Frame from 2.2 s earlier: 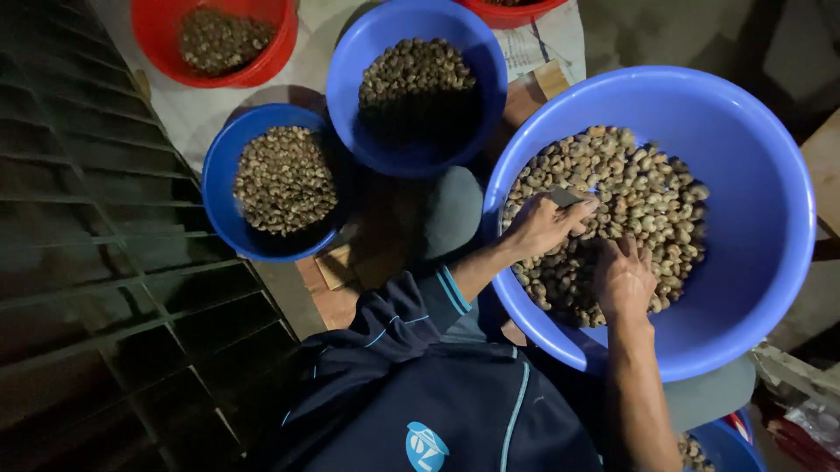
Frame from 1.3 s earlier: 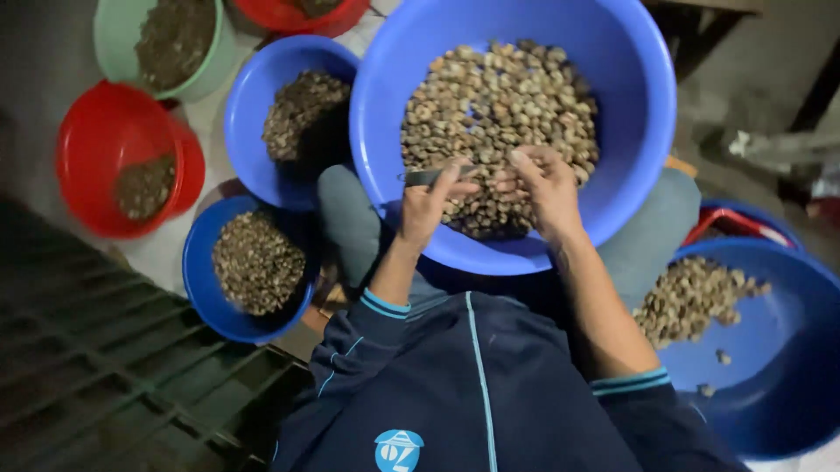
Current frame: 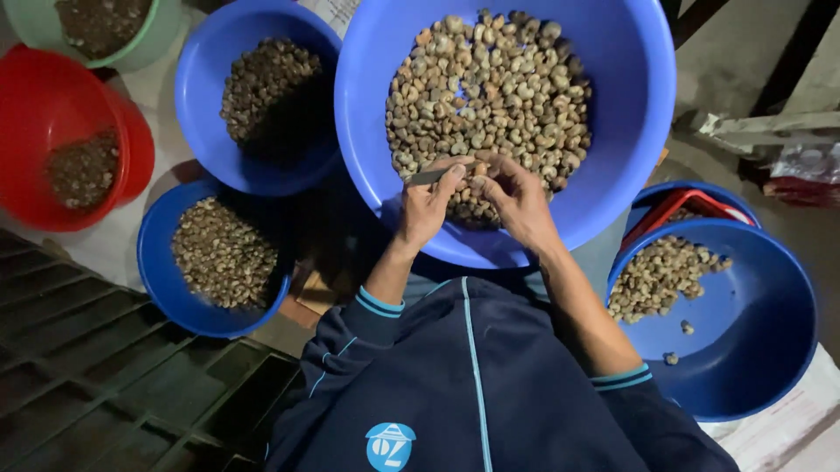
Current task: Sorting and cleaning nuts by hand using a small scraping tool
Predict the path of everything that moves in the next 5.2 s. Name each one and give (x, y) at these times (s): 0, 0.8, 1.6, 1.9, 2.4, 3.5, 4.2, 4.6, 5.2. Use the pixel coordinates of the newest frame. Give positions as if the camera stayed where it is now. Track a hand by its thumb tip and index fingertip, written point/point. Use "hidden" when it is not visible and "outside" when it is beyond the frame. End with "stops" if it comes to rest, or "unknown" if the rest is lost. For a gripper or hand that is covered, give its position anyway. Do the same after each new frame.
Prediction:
small gray scraping knife: (430, 177) (438, 179) (442, 183) (442, 182) (442, 178) (454, 173) (416, 147) (402, 133) (401, 135)
left hand: (454, 172)/(468, 159) (463, 175)/(478, 165) (467, 176)/(480, 166) (466, 177)/(479, 167) (465, 175)/(478, 168) (477, 171)/(486, 163) (438, 139)/(448, 126) (426, 131)/(434, 117) (421, 129)/(432, 113)
right hand: (478, 179)/(480, 164) (489, 184)/(488, 173) (491, 188)/(491, 162) (493, 185)/(492, 159) (492, 184)/(492, 166) (731, 269)/(750, 257) (639, 195)/(643, 174) (491, 174)/(475, 143) (454, 156)/(456, 147)

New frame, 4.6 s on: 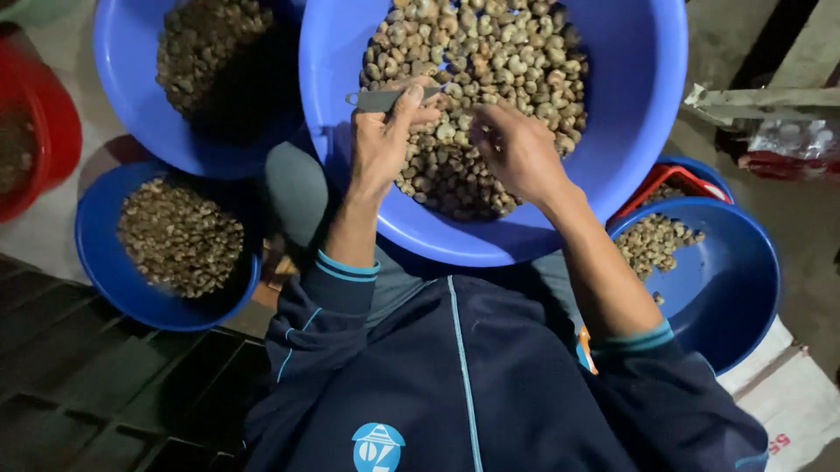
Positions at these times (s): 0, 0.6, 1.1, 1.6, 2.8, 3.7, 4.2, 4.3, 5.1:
small gray scraping knife: (390, 98) (389, 100) (405, 113) (410, 113) (409, 116) (413, 120) (409, 121) (394, 117) (391, 95)
cashew nut: hidden hidden (451, 106) (456, 104) (454, 106) (456, 112) (467, 109) (502, 105) hidden
left hand: (417, 96)/(424, 81) (412, 93)/(422, 75) (431, 106)/(444, 90) (431, 110)/(447, 96) (434, 111)/(447, 100) (444, 115)/(456, 104) (446, 115)/(453, 111) (438, 93)/(431, 121) (419, 95)/(426, 77)
right hand: (485, 144)/(470, 110) (443, 126)/(445, 115) (465, 112)/(465, 106) (474, 110)/(472, 102) (459, 119)/(470, 101) (449, 120)/(462, 101) (460, 122)/(478, 98) (491, 117)/(508, 99) (650, 209)/(708, 199)

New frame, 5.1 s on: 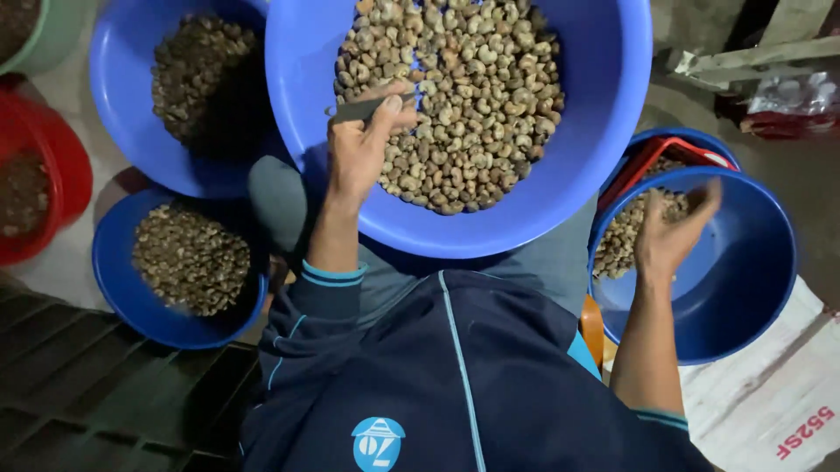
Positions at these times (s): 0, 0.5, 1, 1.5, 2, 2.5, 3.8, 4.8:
small gray scraping knife: (367, 108) (361, 102) (375, 110) (376, 116) (380, 118) (381, 122) (371, 119) (373, 121)
left hand: (395, 105)/(401, 87) (381, 101)/(388, 85) (394, 97)/(402, 85) (402, 107)/(415, 91) stops
right hand: (652, 196)/(713, 181) (442, 125)/(430, 101) (429, 143)/(435, 118) (428, 114)/(430, 95) (421, 115)/(426, 94) (426, 117)/(425, 88) (423, 123)/(425, 97) (427, 121)/(430, 102)

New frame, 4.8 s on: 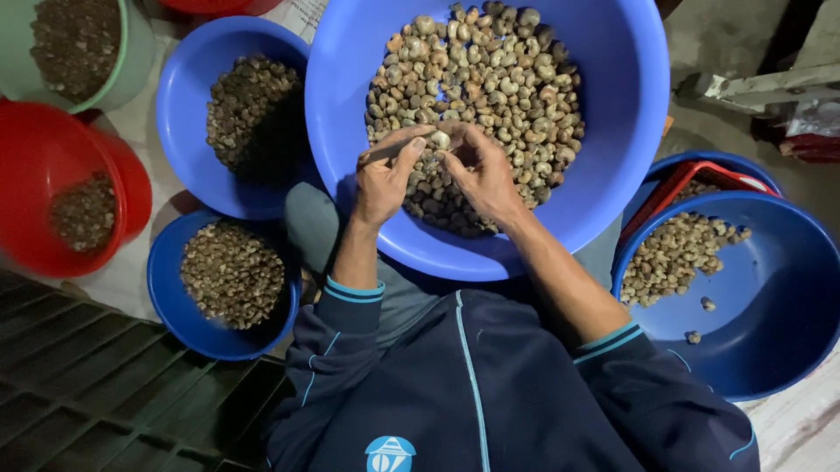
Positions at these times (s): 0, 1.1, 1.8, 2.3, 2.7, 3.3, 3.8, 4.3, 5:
small gray scraping knife: (391, 152) (385, 142) (374, 141) (379, 141) (379, 141) (380, 145) (382, 150) stops
left hand: (417, 140)/(430, 130) (411, 137)/(417, 124) (395, 135)/(397, 123) (398, 138)/(400, 123) (400, 132)/(411, 121) (405, 138)/(417, 126) (409, 142)/(421, 130) stops
right hand: (443, 151)/(445, 134) (714, 234)/(718, 230) (468, 158)/(459, 131) (469, 146)/(470, 131) (439, 138)/(440, 124) (433, 143)/(432, 120) (434, 146)/(433, 120) stops

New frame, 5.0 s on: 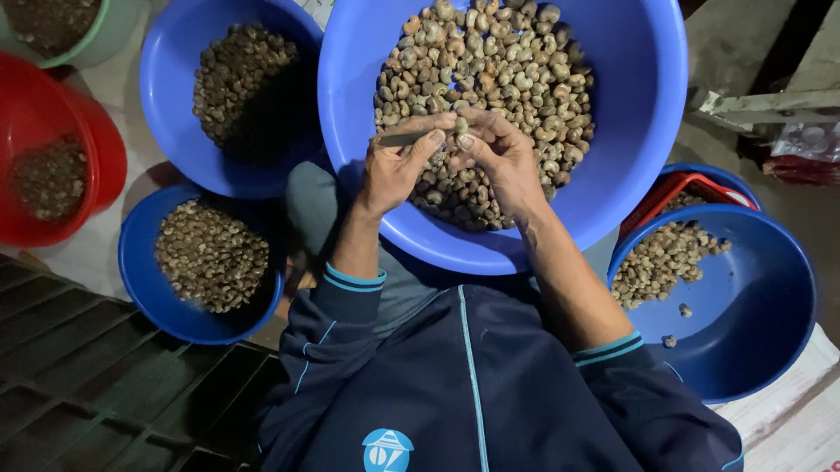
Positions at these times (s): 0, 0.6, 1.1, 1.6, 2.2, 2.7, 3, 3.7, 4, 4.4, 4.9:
small gray scraping knife: (408, 138) (408, 134) (412, 122) (410, 121) (416, 123) (417, 129) stops
cashew nut: (461, 126) (476, 136) hidden hidden hidden hidden hidden hidden hidden hidden hidden
left hand: (440, 131)/(452, 122) (444, 128)/(450, 121) (437, 120)/(443, 107) (433, 119)/(438, 100) (436, 122)/(440, 105) (447, 127)/(456, 112) (446, 122)/(459, 110) (445, 125)/(458, 114) stops
right hand: (465, 136)/(462, 109) (468, 149)/(480, 127) (693, 242)/(707, 234) (610, 156)/(612, 134) (489, 166)/(484, 147) (465, 135)/(469, 115) (466, 130)/(470, 117) (473, 130)/(473, 118) (470, 133)/(471, 120) stops

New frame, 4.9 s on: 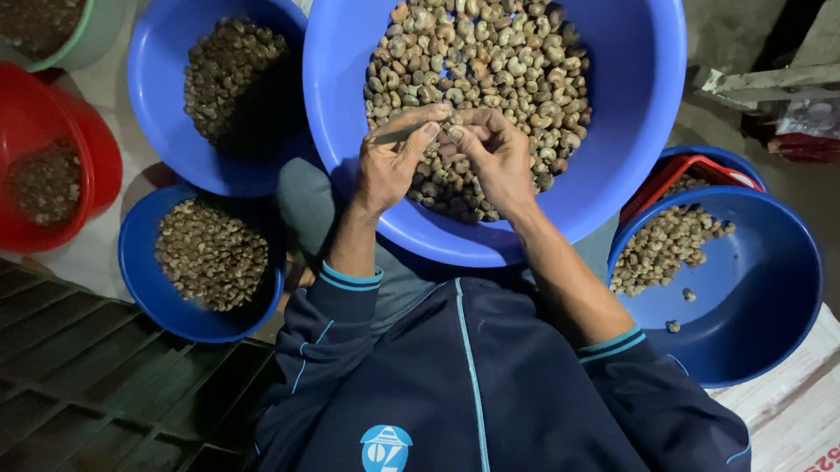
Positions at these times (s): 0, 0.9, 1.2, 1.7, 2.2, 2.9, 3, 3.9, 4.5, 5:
small gray scraping knife: (402, 134) (395, 138) (396, 121) (393, 118) (386, 118) (387, 120) (389, 121) (399, 124) (394, 135) (391, 134)
left hand: (432, 125)/(445, 114) (437, 128)/(442, 120) (424, 115)/(432, 118) (421, 113)/(427, 99) (411, 111)/(417, 96) (412, 113)/(425, 105) (411, 113)/(424, 104) (424, 116)/(433, 100) (428, 125)/(438, 110) (424, 125)/(436, 113)
right hand: (455, 129)/(455, 118) (478, 127)/(461, 141) (681, 183)/(678, 165) (752, 217)/(721, 216) (459, 169)/(469, 149) (472, 158)/(475, 148) (472, 160)/(471, 149) (450, 120)/(447, 101) (459, 120)/(449, 100) (458, 126)/(451, 103)

